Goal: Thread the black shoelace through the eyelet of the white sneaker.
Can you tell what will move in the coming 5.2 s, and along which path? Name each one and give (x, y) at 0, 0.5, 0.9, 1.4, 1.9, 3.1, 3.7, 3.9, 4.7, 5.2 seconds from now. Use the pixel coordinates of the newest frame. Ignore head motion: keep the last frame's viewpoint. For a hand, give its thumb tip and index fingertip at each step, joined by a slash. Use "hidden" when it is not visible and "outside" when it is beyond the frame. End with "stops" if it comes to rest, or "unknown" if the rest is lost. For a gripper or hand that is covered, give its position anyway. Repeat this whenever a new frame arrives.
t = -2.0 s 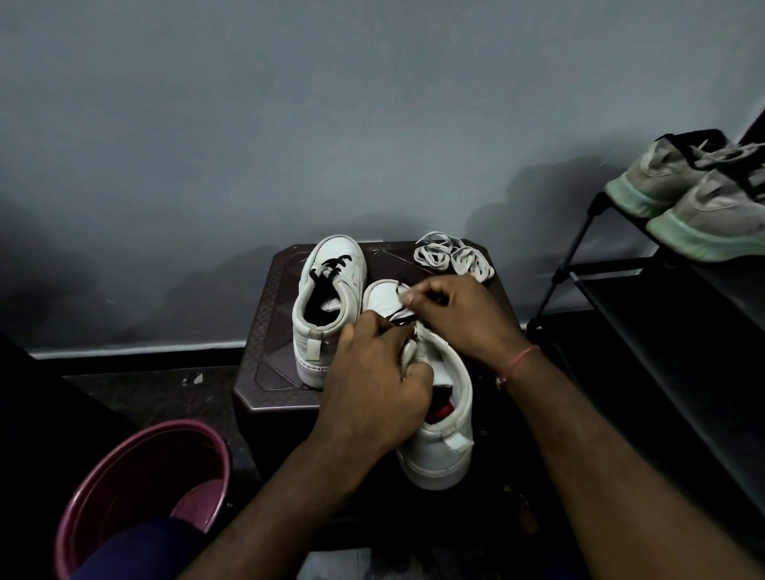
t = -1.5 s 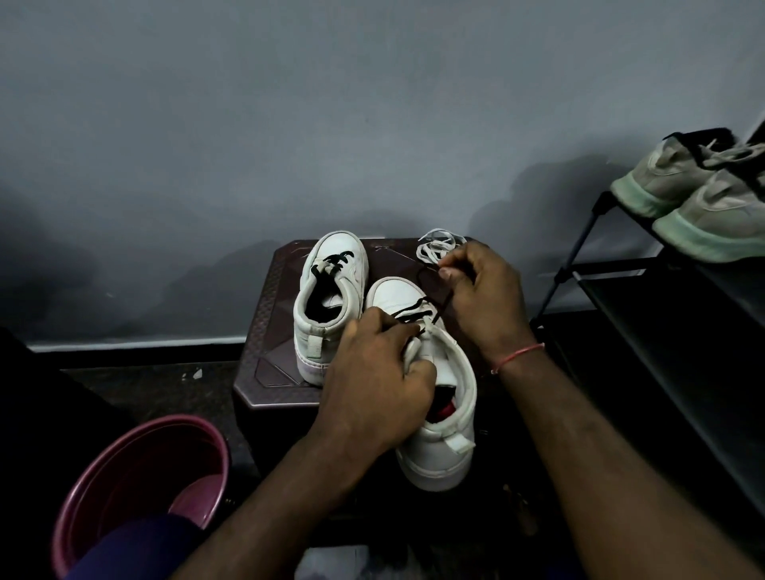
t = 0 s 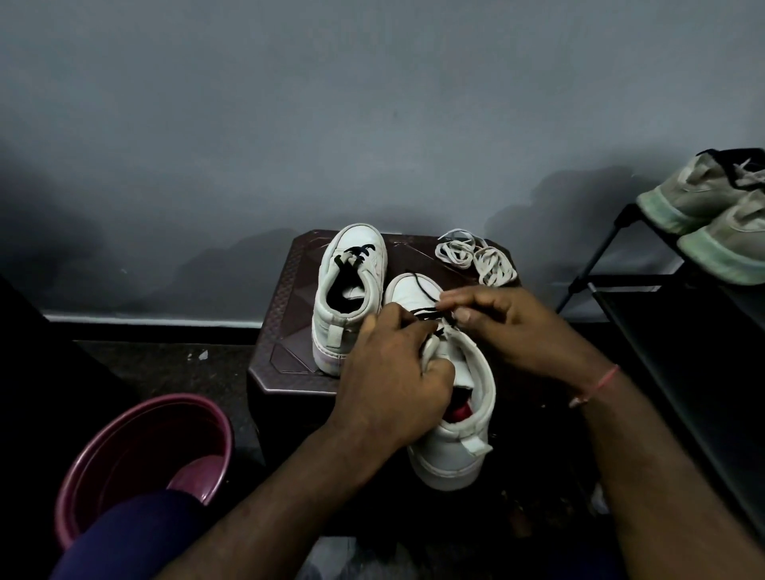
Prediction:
left hand: (441, 357)/(439, 325) (440, 357)/(437, 321) (440, 355)/(439, 323) (443, 359)/(444, 319) (435, 361)/(437, 326) (426, 358)/(420, 315) (424, 362)/(437, 315) (431, 359)/(440, 308) (435, 362)/(435, 334) (435, 360)/(432, 318)
right hand: (450, 316)/(433, 308) (463, 273)/(457, 283) (435, 309)/(436, 310) (448, 304)/(447, 317) (454, 287)/(459, 302) (452, 295)/(447, 294) (432, 313)/(428, 313) (439, 305)/(435, 310) (424, 317)/(417, 313) (480, 297)/(477, 294)

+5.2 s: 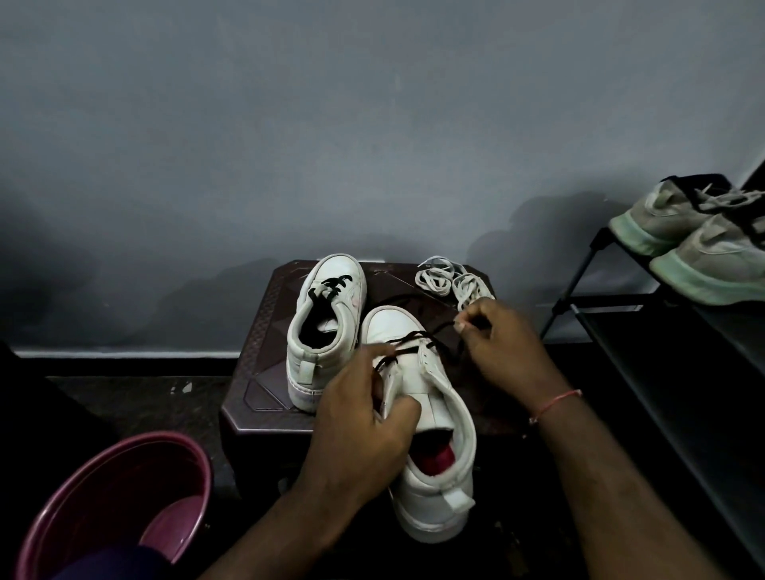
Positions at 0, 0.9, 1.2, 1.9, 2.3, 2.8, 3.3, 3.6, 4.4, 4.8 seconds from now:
black shoelace: (415, 340) (427, 344) (408, 353) (414, 337) (402, 351) (442, 340) (427, 347) (416, 348) (433, 341) (436, 336)
left hand: (407, 395)/(405, 350) (407, 401)/(404, 364) (412, 400)/(404, 348) (402, 397)/(400, 352) (407, 397)/(405, 348) (401, 393)/(404, 351) (409, 392)/(409, 353) (411, 396)/(414, 355) (412, 354)/(409, 348) (427, 334)/(413, 330)
right hand: (458, 325)/(454, 322) (465, 313)/(463, 309) (409, 349)/(389, 330) (439, 332)/(436, 305) (411, 338)/(409, 339) (526, 294)/(520, 295) (437, 325)/(441, 325) (417, 356)/(423, 350) (486, 306)/(487, 305) (464, 324)/(466, 312)

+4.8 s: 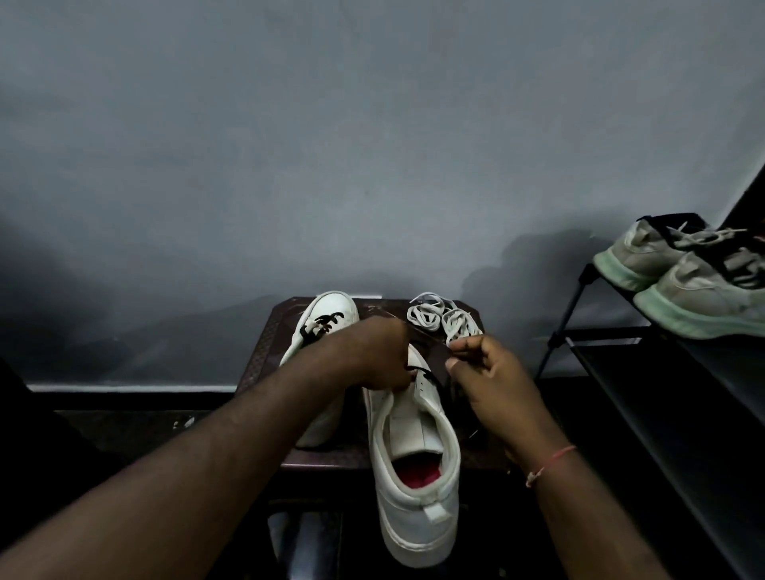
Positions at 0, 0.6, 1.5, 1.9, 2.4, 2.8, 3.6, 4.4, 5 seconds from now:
white sneaker: (411, 448) (409, 448) (429, 444) (428, 434) (409, 445) stops
black shoelace: (420, 371) (355, 356) (422, 371) (404, 355) (443, 378) (479, 374) (545, 355) (522, 365) (513, 354)
left hand: (411, 368)/(399, 365) (319, 259)/(308, 271) (406, 359)/(404, 374) (375, 341)/(389, 335) (409, 322)/(404, 324) (460, 384)/(460, 362) (518, 344)/(521, 353) (490, 332)/(511, 296) (470, 321)/(476, 330)
right hand: (447, 358)/(448, 348) (403, 387)/(417, 364) (444, 388)/(445, 374) (453, 389)/(450, 367) (464, 383)/(466, 370) (487, 377)/(477, 372) (542, 337)/(531, 336) (522, 333)/(510, 352) (527, 313)/(503, 346)

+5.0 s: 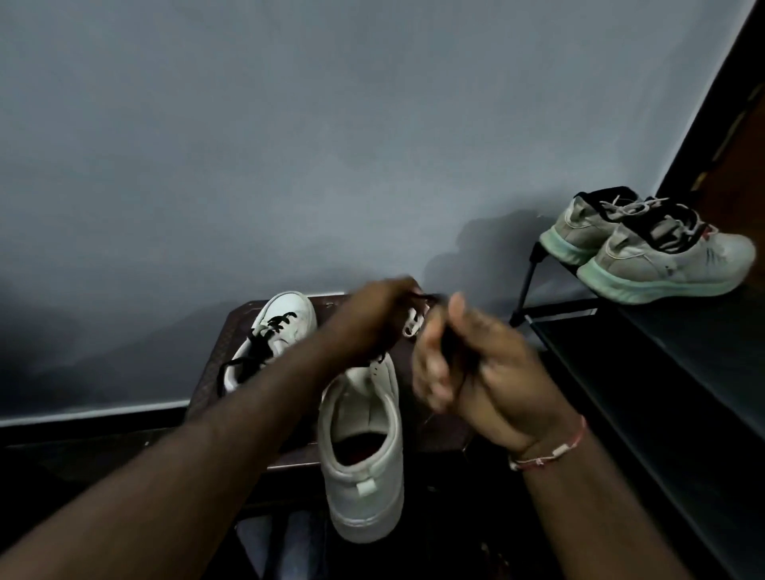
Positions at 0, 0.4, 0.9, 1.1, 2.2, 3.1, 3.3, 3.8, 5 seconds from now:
white sneaker: (361, 437) (361, 437) (361, 437) (361, 437) (361, 437) (361, 437) (360, 436) (378, 434) (354, 434)
black shoelace: (448, 335) (424, 360) (452, 326) (416, 351) (415, 351) (393, 359) (416, 360) (434, 331) (389, 356)
left hand: (413, 307)/(420, 315) (416, 350)/(412, 352) (417, 345)/(401, 348) (413, 353)/(409, 354) (411, 355)/(411, 353) (391, 315)/(384, 326) (403, 360)/(399, 358) (411, 353)/(399, 357) (400, 334)/(381, 304)
right hand: (447, 293)/(423, 328) (424, 352)/(431, 394) (468, 281)/(457, 297) (411, 346)/(422, 389) (422, 347)/(440, 369) (403, 343)/(406, 372) (424, 318)/(422, 339) (460, 301)/(455, 318) (385, 288)/(372, 335)

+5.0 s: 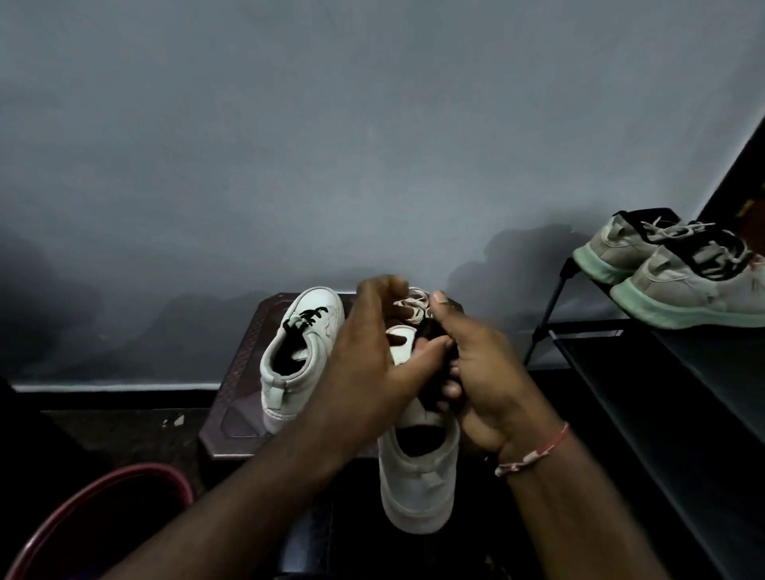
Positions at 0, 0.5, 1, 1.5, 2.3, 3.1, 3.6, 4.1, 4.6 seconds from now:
white sneaker: (418, 431) (418, 431) (418, 431) (418, 431) (418, 431) (394, 430) (409, 409) (425, 386) (425, 386)
white sneaker: (300, 358) (300, 358) (300, 358) (300, 358) (307, 371) (318, 387) (333, 425) (331, 424) (325, 425)
black shoelace: (435, 359) (316, 377) (322, 389) (274, 351) (271, 338) (228, 360) stops
black shoelace: (306, 321) (306, 321) (306, 321) (306, 321) (306, 321) (306, 321) (306, 321) (339, 376) (305, 387)
left hand: (443, 338)/(425, 307) (350, 347)/(344, 350) (320, 335)/(333, 347) (262, 347)/(299, 327) (283, 349)/(276, 333) (303, 396)/(310, 341) (341, 425)/(333, 374) (327, 384)/(340, 365) (216, 370)/(219, 351)
right hand: (429, 292)/(415, 337) (343, 307)/(328, 372) (348, 302)/(326, 347) (273, 310)/(287, 345) (275, 402)/(285, 377) (371, 442)/(390, 360) (403, 399)/(405, 356) (341, 414)/(327, 377) (335, 395)/(325, 376)

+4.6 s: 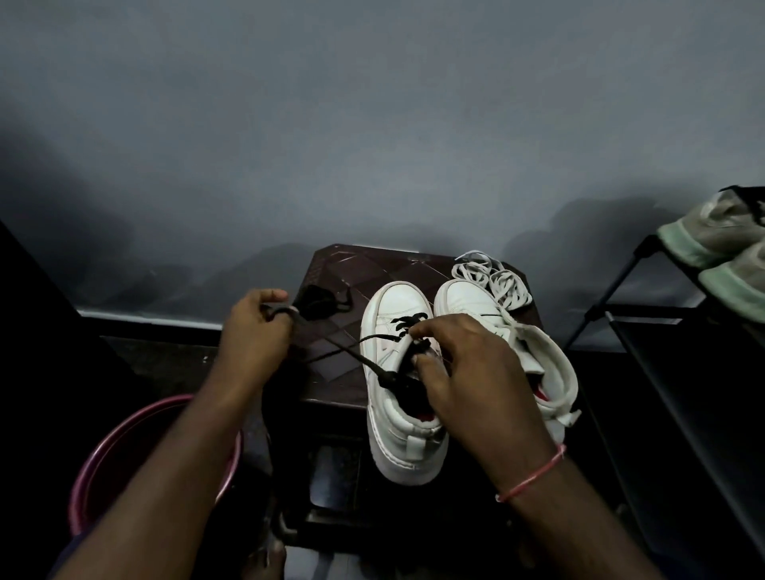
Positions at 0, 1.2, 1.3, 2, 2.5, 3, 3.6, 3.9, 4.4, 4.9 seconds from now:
white sneaker: (402, 381) (423, 384) (423, 384) (409, 383) (402, 386) (401, 389) (407, 390) (404, 389) (405, 393) (409, 400)
black shoelace: (365, 341) (422, 328) (418, 331) (412, 329) (412, 329) (416, 335) (420, 335) (423, 333) (422, 344) (426, 338)
left hand: (283, 314)/(286, 296) (387, 333)/(380, 305) (424, 357)/(416, 326) (419, 348)/(394, 345) (387, 338)/(370, 351) (407, 353)/(411, 333) (430, 336)/(421, 321) (423, 351)/(420, 353) (427, 344)/(428, 340) (432, 339)/(432, 329)
right hand: (416, 353)/(406, 333) (478, 300)/(497, 261) (443, 337)/(447, 268) (417, 344)/(436, 334) (432, 345)/(446, 355) (423, 351)/(425, 337) (428, 352)/(429, 347) (429, 347)/(433, 345) (433, 344)/(433, 341) (435, 350)/(429, 325)

